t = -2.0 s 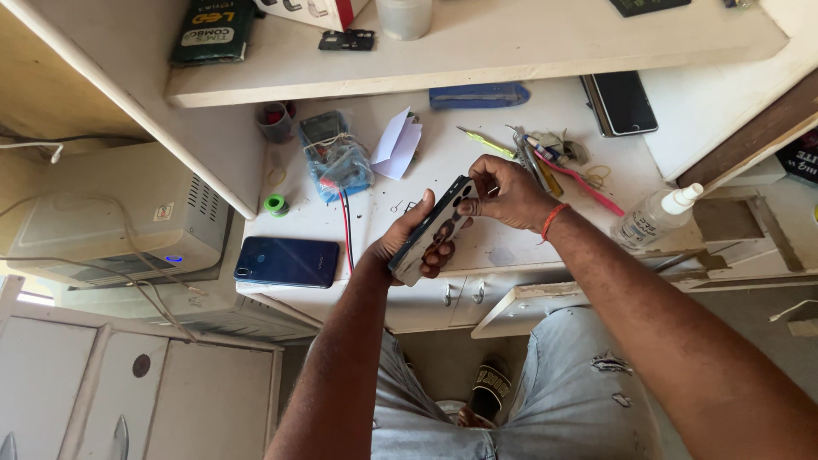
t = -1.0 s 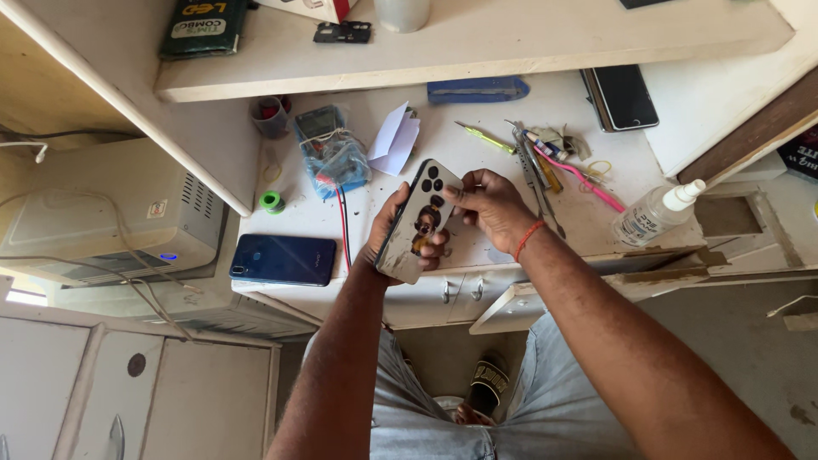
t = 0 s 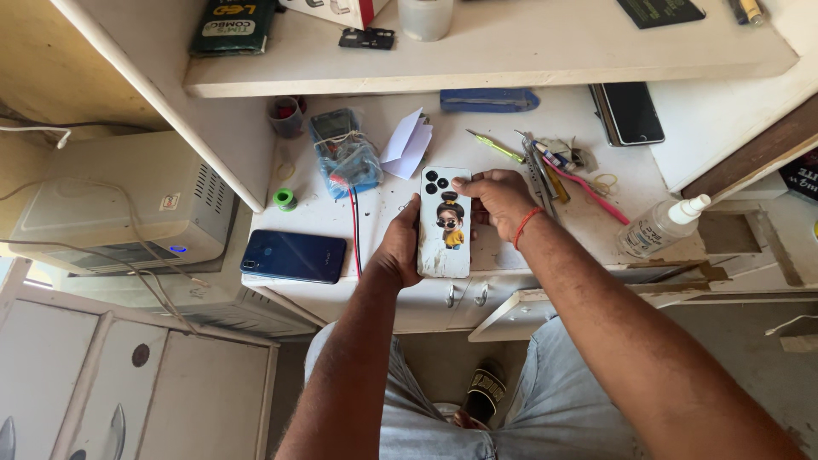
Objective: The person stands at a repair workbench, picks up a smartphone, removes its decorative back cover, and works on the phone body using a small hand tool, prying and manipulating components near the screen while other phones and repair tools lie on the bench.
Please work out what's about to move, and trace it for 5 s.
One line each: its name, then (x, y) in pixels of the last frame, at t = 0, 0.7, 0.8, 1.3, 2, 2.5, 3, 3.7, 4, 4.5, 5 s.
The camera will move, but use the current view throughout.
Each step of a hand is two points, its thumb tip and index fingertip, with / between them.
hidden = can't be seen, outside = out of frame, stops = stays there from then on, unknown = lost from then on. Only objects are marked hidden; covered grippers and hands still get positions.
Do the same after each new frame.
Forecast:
smartphone body: (445, 222) (450, 230) (452, 230) (452, 231) (457, 237) (458, 240) (454, 235) (448, 228) (446, 227) stops
phone back cover with cartoon print: (445, 222) (452, 230) (454, 230) (452, 231) (457, 237) (458, 240) (454, 235) (448, 228) (446, 227) stops
left hand: (418, 195)/(458, 208) (427, 198)/(462, 212) (429, 199)/(465, 215) (432, 199)/(467, 218) (441, 202)/(471, 224) (443, 204)/(468, 223) (434, 201)/(463, 221) (421, 200)/(454, 207) (417, 201)/(448, 204) (413, 201)/(445, 204) (408, 202)/(439, 201)
right hand: (456, 185)/(463, 188) (466, 192)/(477, 190) (468, 194)/(481, 191) (470, 197)/(481, 194) (479, 210)/(496, 198) (481, 213)/(500, 203) (472, 197)/(478, 200) (457, 200)/(472, 219) (453, 206)/(468, 223) (452, 218)/(468, 238) (454, 226)/(477, 252)

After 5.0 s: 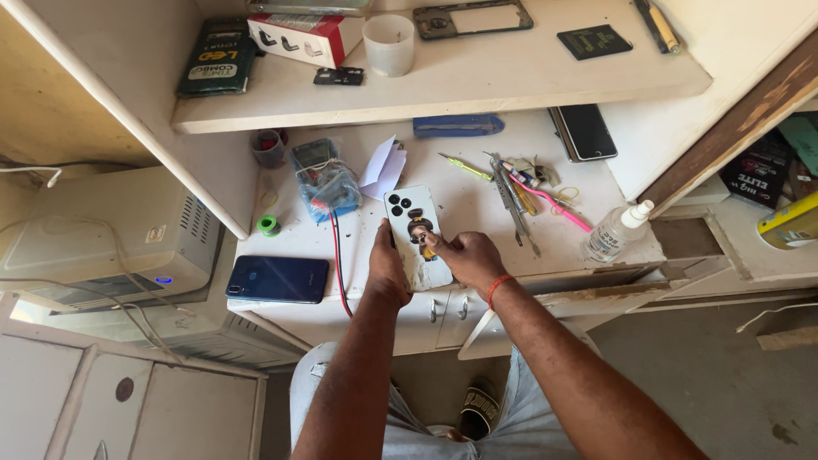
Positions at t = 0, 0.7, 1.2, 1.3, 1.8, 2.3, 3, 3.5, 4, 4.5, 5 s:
phone back cover with cartoon print: (418, 239) (413, 236) (414, 235) (413, 234) (416, 230) (428, 221) (466, 204) (475, 196) (465, 201) stops
right hand: (429, 241)/(452, 265) (429, 254)/(462, 277) (429, 253)/(464, 282) (426, 262)/(463, 280) (418, 282)/(450, 234) (430, 258)/(446, 257) (497, 207)/(485, 227) (497, 214)/(500, 218) (469, 250)/(472, 245) (475, 212)/(472, 215) (423, 270)/(440, 218)

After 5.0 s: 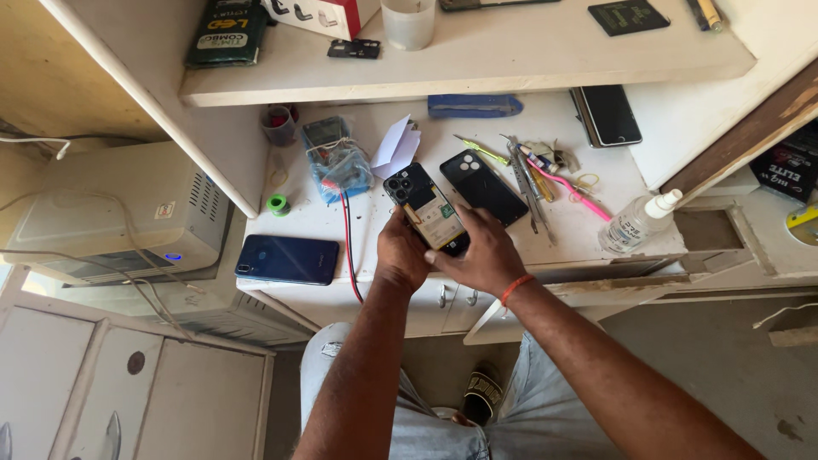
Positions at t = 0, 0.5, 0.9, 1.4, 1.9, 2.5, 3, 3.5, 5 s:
smartphone body: (428, 212) (454, 206) (462, 216) (440, 231) stops
yellow-green screwdriver: (483, 149) (483, 149) (483, 149) (483, 149) (483, 149) (482, 151) (488, 133) (512, 198) (481, 236)
left hand: (398, 207)/(426, 199) (386, 206)/(427, 202) (340, 173)/(380, 170) (401, 238)/(402, 217) (402, 242)/(394, 223) (409, 242)/(391, 216) (421, 247)/(393, 213) (422, 245)/(394, 213) (429, 243)/(398, 212)
right hand: (435, 256)/(454, 203) (466, 235)/(477, 229) (481, 252)/(490, 211) (459, 266)/(463, 214) (462, 267)/(466, 219) (505, 163)/(503, 150) (504, 150)/(510, 140) (527, 189)/(535, 168) (485, 233)/(484, 210)

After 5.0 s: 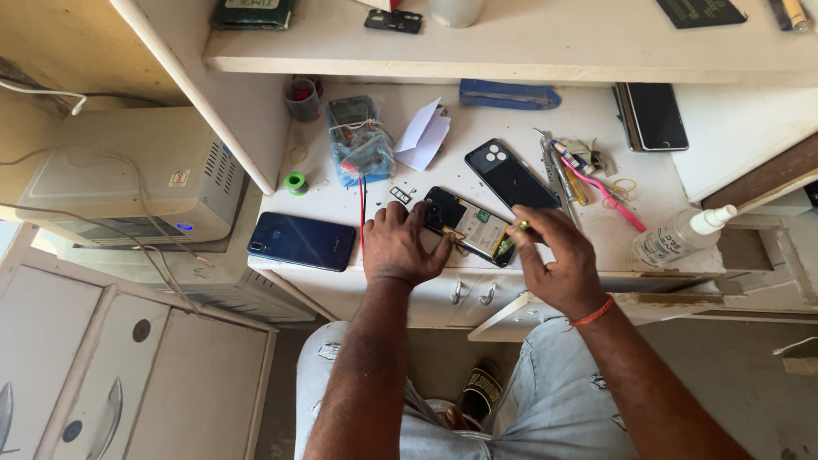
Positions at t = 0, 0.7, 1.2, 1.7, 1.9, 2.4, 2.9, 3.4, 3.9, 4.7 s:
yellow-green screwdriver: (513, 238) (511, 238) (516, 241) (519, 236) (515, 234) (527, 219) (530, 218) (529, 211) (537, 216) (530, 216)
left hand: (451, 239)/(421, 203) (451, 239)/(424, 203) (452, 239)/(424, 204) (453, 240)/(423, 205) (452, 239)/(423, 205) (452, 233)/(413, 215) stops
right hand: (515, 234)/(518, 210) (501, 243)/(515, 214) (506, 248)/(518, 222) (505, 243)/(510, 210) (513, 232)/(512, 206) (524, 223)/(522, 191) (517, 231)/(533, 191) (525, 221)/(539, 178) (520, 235)/(547, 196) (520, 228)/(548, 183)

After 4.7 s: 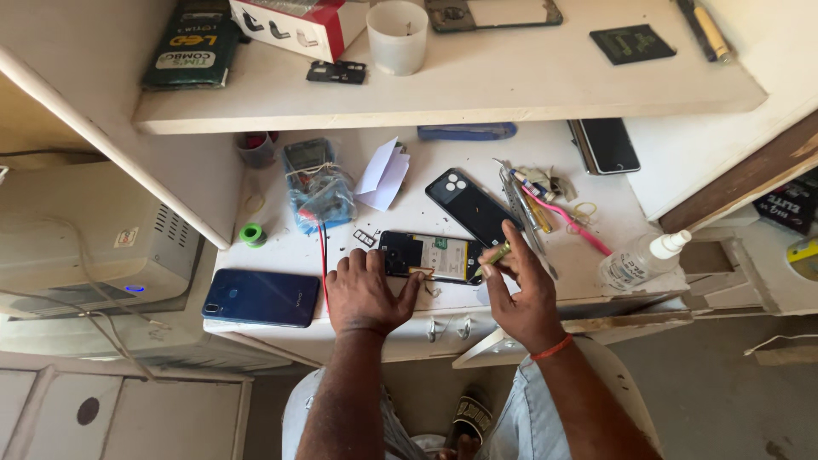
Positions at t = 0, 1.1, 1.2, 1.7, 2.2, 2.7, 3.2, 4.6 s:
right hand: (486, 266)/(509, 219) (484, 260)/(494, 216) (475, 265)/(490, 223) (494, 258)/(511, 211) (485, 262)/(505, 217) (497, 258)/(523, 216) (493, 255)/(517, 217) (478, 252)/(495, 221)

